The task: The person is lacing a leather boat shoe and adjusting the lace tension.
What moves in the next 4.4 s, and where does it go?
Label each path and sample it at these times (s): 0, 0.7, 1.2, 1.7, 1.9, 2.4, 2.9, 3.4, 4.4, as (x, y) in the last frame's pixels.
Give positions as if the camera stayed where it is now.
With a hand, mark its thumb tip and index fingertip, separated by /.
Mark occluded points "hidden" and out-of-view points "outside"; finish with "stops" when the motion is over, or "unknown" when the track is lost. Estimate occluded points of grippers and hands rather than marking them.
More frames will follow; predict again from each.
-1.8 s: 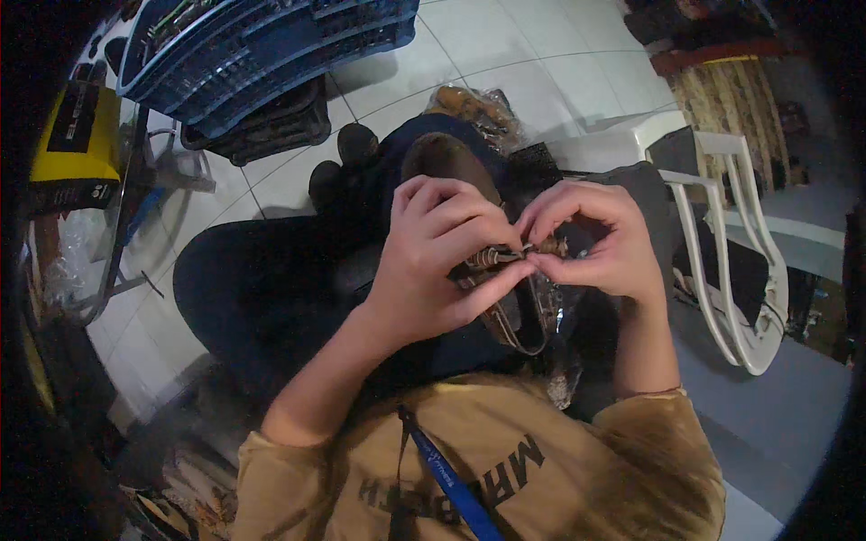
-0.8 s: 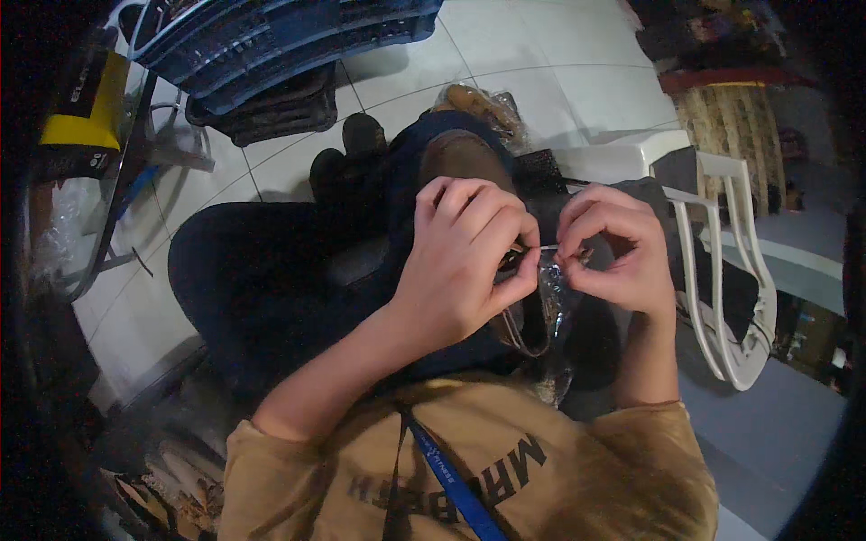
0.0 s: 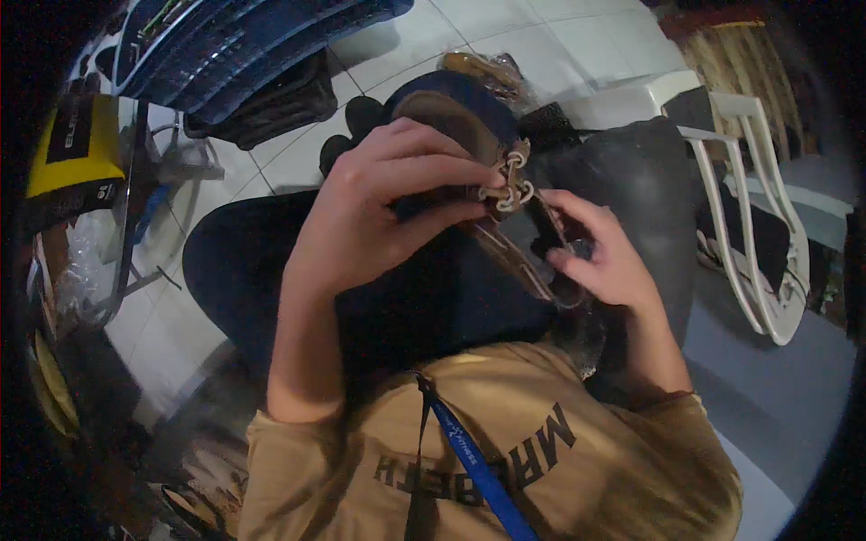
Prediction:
brown leather boat shoe: (501, 200) (297, 83) (287, 106) (250, 138) (238, 146) (234, 148) (250, 138) (249, 134) (268, 139)
clear plastic bag with brown shoe: (579, 338) (579, 338) (579, 338) (579, 338) (579, 338) (579, 338) (574, 294) (567, 260) (582, 247)
left hand: (463, 216)/(489, 178) (187, 115)/(181, 102) (215, 109)/(271, 76) (198, 135)/(248, 107) (189, 142)/(235, 112) (182, 131)/(229, 100) (185, 122)/(231, 88) (186, 115)/(235, 80) (190, 128)/(256, 80)
right hand: (549, 256)/(538, 194) (381, 68)/(360, 41) (347, 146)/(323, 98) (297, 184)/(291, 133) (286, 194)/(284, 134) (611, 169)/(609, 149) (568, 223)/(583, 222) (621, 283)/(619, 288) (585, 298)/(595, 268)

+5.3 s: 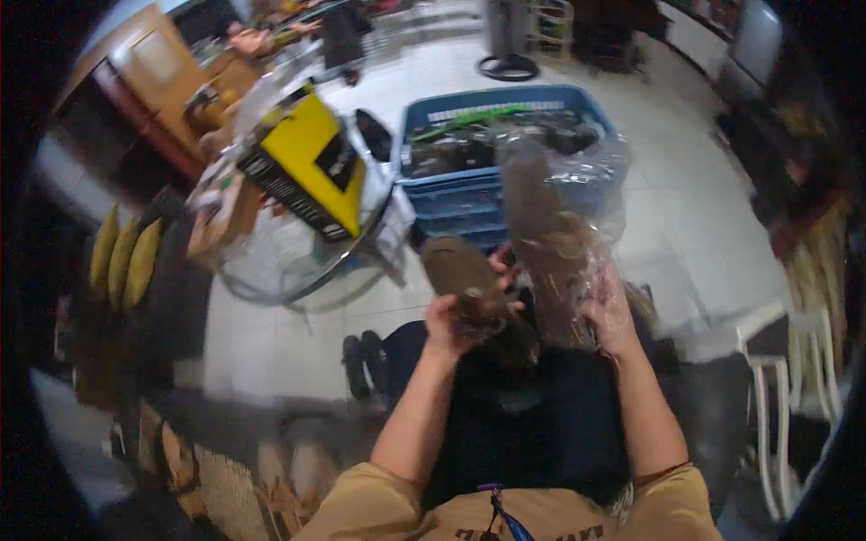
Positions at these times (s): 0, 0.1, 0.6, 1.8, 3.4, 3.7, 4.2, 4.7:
brown leather boat shoe: (476, 295) (485, 294) (524, 298) (507, 294) (560, 355) (562, 345) (558, 340) (506, 344)
clear plastic bag with brown shoe: (558, 230) (540, 233) (563, 223) (564, 238) (646, 329) (647, 320) (655, 312) (640, 316)
left hand: (447, 293)/(488, 254) (457, 292)/(496, 258) (512, 291)/(532, 274) (491, 285)/(516, 271) (550, 353)/(576, 333) (552, 329)/(592, 321) (534, 334)/(594, 310) (460, 338)/(550, 280)
right hand: (583, 308)/(588, 249) (568, 286)/(575, 237) (585, 280)/(590, 237) (601, 270)/(592, 245) (640, 393)/(662, 381) (654, 388)/(672, 371) (678, 370)/(682, 353) (664, 392)/(689, 363)

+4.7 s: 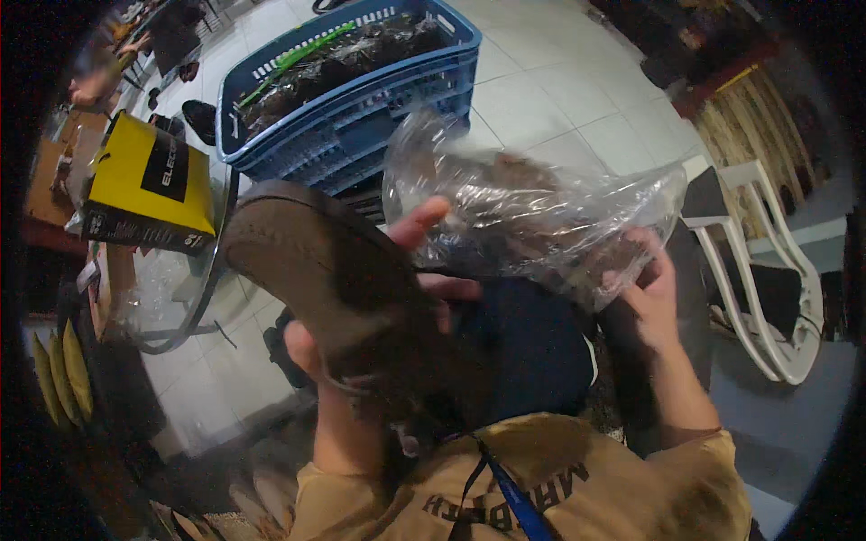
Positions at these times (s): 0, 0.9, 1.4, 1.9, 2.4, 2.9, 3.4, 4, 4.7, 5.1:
brown leather boat shoe: (359, 311) (426, 285) (636, 413) (689, 284) (668, 263) (669, 266) (691, 259) (661, 266) (637, 235) (591, 288)
clear plastic bag with brown shoe: (528, 216) (536, 291) (482, 314) (482, 314) (529, 355) (531, 371) (489, 366) (433, 356) (444, 344) (432, 329)
left hand: (297, 329)/(392, 208) (336, 261)/(388, 215) (625, 453)/(652, 303) (565, 333)/(606, 287) (574, 358)/(575, 338) (633, 360)/(628, 339) (637, 343)/(636, 318) (597, 369)/(595, 358) (599, 324)/(607, 300) (556, 350)/(562, 299)
right hand: (599, 285)/(620, 245) (586, 295)/(580, 276) (677, 340)/(670, 293) (759, 286)/(732, 249) (743, 255)/(701, 214) (724, 275)/(687, 244) (743, 304)/(713, 263) (700, 330)/(642, 243) (665, 256)/(628, 251) (624, 334)/(608, 230)

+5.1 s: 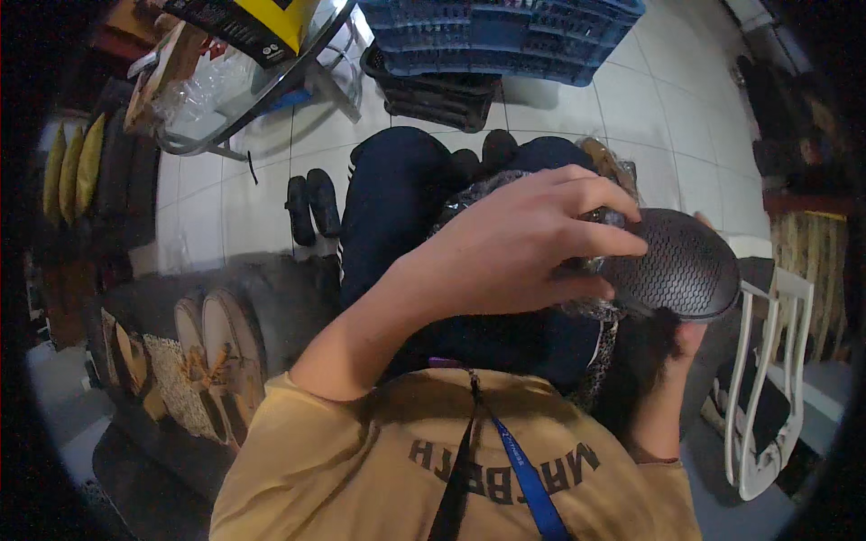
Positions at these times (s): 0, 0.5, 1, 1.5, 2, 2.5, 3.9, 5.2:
brown leather boat shoe: (656, 264) (667, 317) (550, 219) (606, 212) (521, 170) (510, 134) (538, 175) (431, 141)
clear plastic bag with brown shoe: (501, 203) (494, 230) (528, 214) (605, 225) (534, 168) (533, 146) (544, 161) (421, 141)
left hand: (610, 297)/(648, 241) (642, 281)/(632, 264) (703, 290)/(699, 262) (545, 223)/(590, 154) (494, 129)/(514, 108) (480, 138)/(494, 87) (486, 99)/(539, 124) (390, 100)/(409, 112)
right hand: (677, 320)/(689, 226) (696, 332)/(693, 259) (652, 301)/(670, 260) (563, 325)/(661, 240) (603, 121)/(604, 106) (569, 138)/(580, 100) (628, 125)/(626, 118) (447, 163)/(486, 107)

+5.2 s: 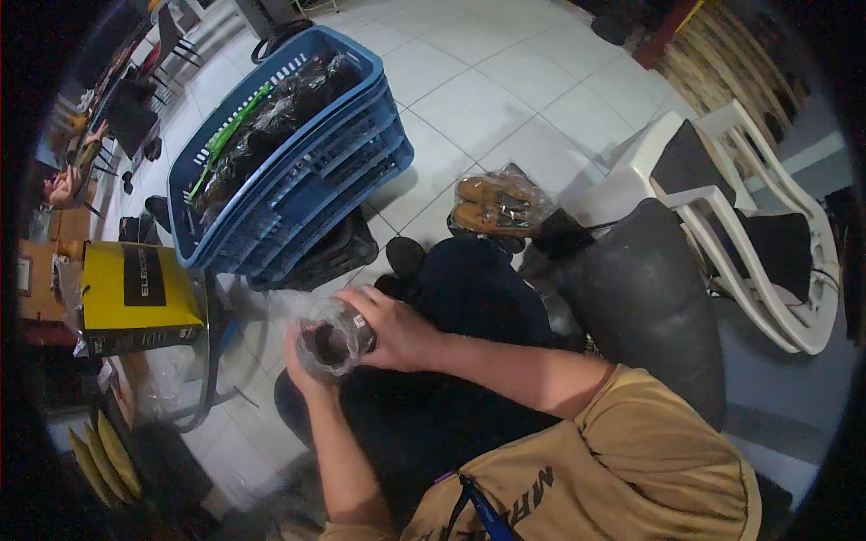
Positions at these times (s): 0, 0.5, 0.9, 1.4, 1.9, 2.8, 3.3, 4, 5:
brown leather boat shoe: (332, 344) (325, 361) (327, 347) (356, 333) (341, 333) (363, 335) (465, 150) (522, 190) (497, 192)
clear plastic bag with brown shoe: (329, 338) (323, 357) (322, 342) (356, 329) (338, 329) (361, 326) (481, 152) (522, 190) (497, 192)
left hand: (284, 329)/(304, 324) (289, 330)/(305, 326) (282, 317)/(298, 307) (318, 307)/(336, 313) (311, 308)/(326, 319) (347, 312)/(320, 295) (310, 303)/(288, 278) (372, 293)/(355, 266) (389, 293)/(370, 275)
right hand: (351, 358)/(339, 297) (332, 387)/(325, 332) (328, 369)/(330, 332) (360, 384)/(339, 324) (362, 362)/(336, 317) (366, 317)/(358, 309) (617, 105)/(566, 100) (563, 203)/(562, 205) (342, 115)/(346, 88)

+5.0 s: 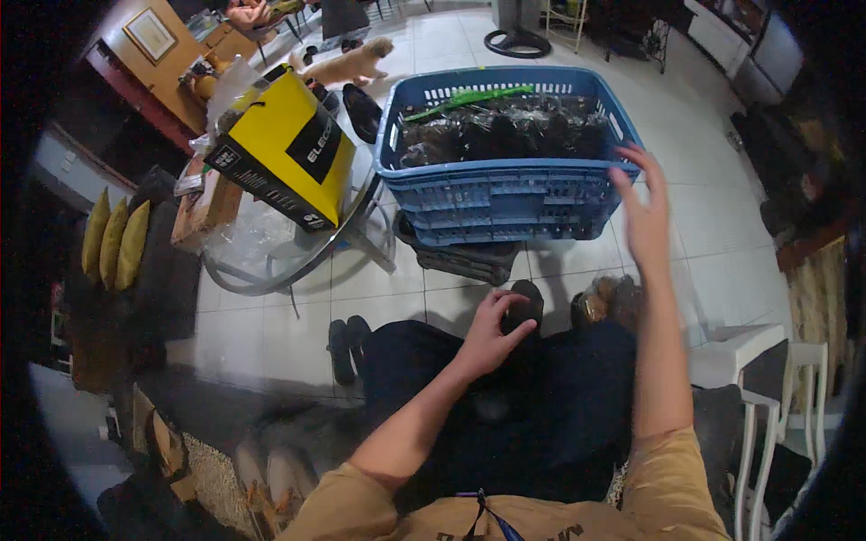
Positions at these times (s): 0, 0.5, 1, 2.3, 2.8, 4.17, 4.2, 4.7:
blue plastic crate: (505, 151) (509, 149) (513, 144) (513, 137) (528, 110) stops
bagged pair of olive-brown shoes: (430, 146) (430, 146) (430, 146) (395, 42) (451, 130) (462, 208) stops
left hand: (531, 323)/(523, 299) (431, 218)/(422, 203) (430, 190)/(412, 185) (356, 34)/(346, 36) (393, 152)/(398, 140) (448, 194)/(431, 162) (449, 196)/(431, 159) (457, 192)/(450, 161)
right hand: (613, 175)/(622, 156) (492, 187)/(509, 161) (499, 193)/(522, 174) (475, 193)/(485, 164) (511, 170)/(495, 142) (444, 243)/(465, 200) (443, 245)/(459, 202) (452, 250)/(460, 209)

